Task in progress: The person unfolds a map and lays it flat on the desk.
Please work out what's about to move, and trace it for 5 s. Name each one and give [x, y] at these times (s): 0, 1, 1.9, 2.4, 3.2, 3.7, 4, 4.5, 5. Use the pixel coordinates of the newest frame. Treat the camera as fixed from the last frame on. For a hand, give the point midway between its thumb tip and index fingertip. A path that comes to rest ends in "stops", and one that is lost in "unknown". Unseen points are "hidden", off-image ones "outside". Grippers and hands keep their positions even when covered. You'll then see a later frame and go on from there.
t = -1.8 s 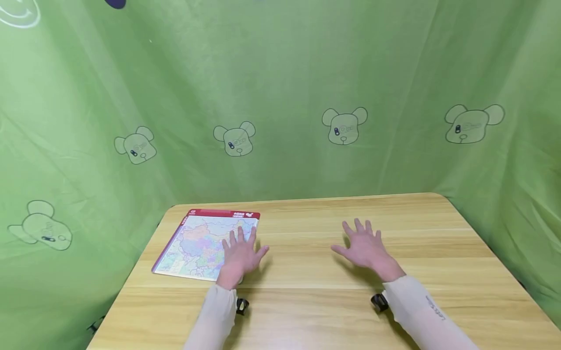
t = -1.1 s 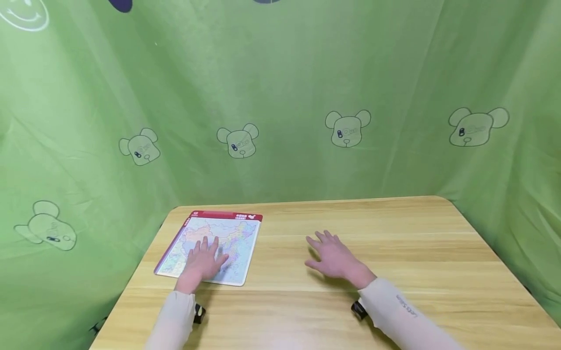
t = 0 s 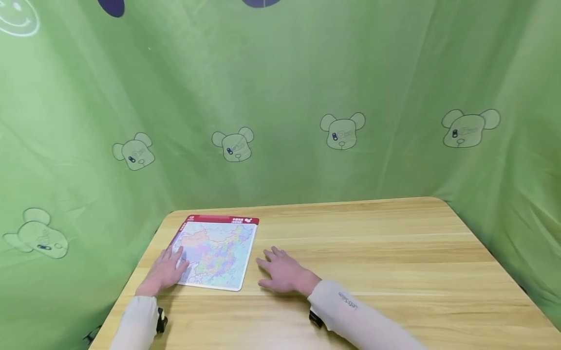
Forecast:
folded map with red border: [211, 250] [212, 250] [215, 250] [221, 250] [235, 251] [245, 252] [250, 252] [259, 253] [267, 255]
right hand: [271, 269] [249, 277] [250, 280] [257, 281] unknown

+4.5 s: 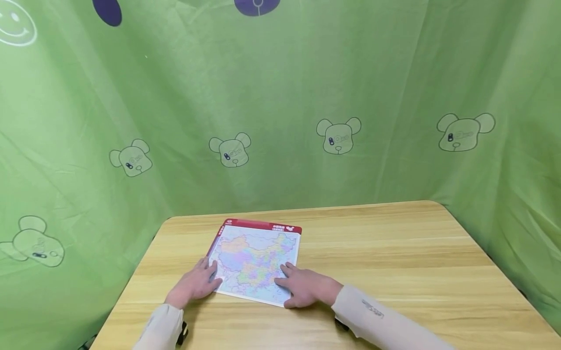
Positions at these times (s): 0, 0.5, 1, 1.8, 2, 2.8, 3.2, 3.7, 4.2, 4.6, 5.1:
folded map with red border: [256, 259] [265, 260] [274, 261] [283, 261] [285, 262] [297, 264] [301, 264] stops
left hand: [234, 269] [243, 270] [252, 272] [263, 273] [265, 274] [277, 281] [281, 282] [282, 284] [285, 290] [289, 293] [295, 298]
right hand: [292, 290] [302, 292] [313, 292] [326, 292] [329, 293] [342, 292] [347, 292] [348, 288] [349, 279] [349, 273] [347, 265]

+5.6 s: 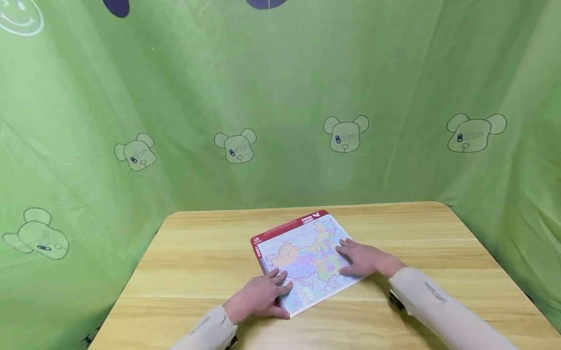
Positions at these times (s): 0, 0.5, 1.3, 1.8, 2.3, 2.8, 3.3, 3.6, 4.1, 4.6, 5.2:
left hand: [306, 298] [310, 300] [281, 254] [281, 258] [281, 263] [280, 268] [281, 276] [281, 282] [283, 285] [286, 262] [290, 255]

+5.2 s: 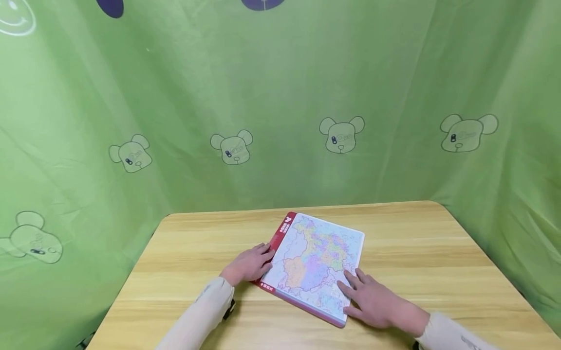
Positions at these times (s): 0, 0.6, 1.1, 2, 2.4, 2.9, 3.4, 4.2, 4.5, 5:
folded map with red border: [312, 265] [311, 265] [308, 264] [305, 260] [304, 259] [303, 257] [303, 256] [299, 255] [298, 253] [298, 250]
left hand: [288, 256] [288, 259] [286, 264] [284, 269] [284, 270] [285, 274] unknown
right hand: [352, 292] [352, 294] [354, 293] [353, 283] [353, 280] [353, 277] [352, 273] [348, 271] [347, 269] [346, 266]

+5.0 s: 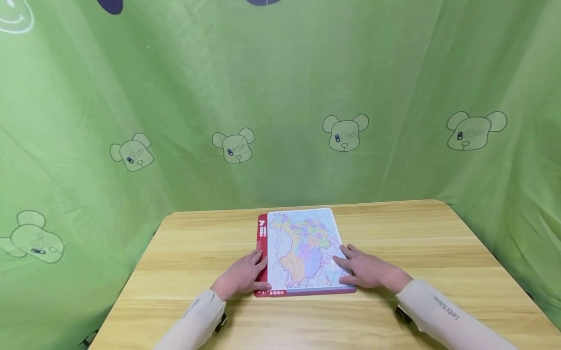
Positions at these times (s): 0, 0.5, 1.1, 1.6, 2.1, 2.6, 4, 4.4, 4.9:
right hand: [349, 266] [334, 272] [315, 278] [305, 285] [303, 288] [303, 286] [308, 270] [310, 264] [313, 259]

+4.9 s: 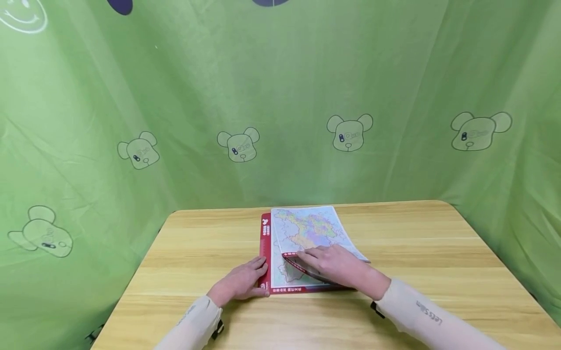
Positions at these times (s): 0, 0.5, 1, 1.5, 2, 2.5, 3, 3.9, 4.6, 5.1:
folded map with red border: [310, 246] [311, 245] [312, 244] [314, 243] [316, 242] [317, 242] [317, 242] [320, 241] [321, 239] [327, 239]
right hand: [317, 258] [317, 252] [328, 247] [339, 244] [350, 242] [355, 244] [366, 245] [382, 244] [389, 246] [403, 250]

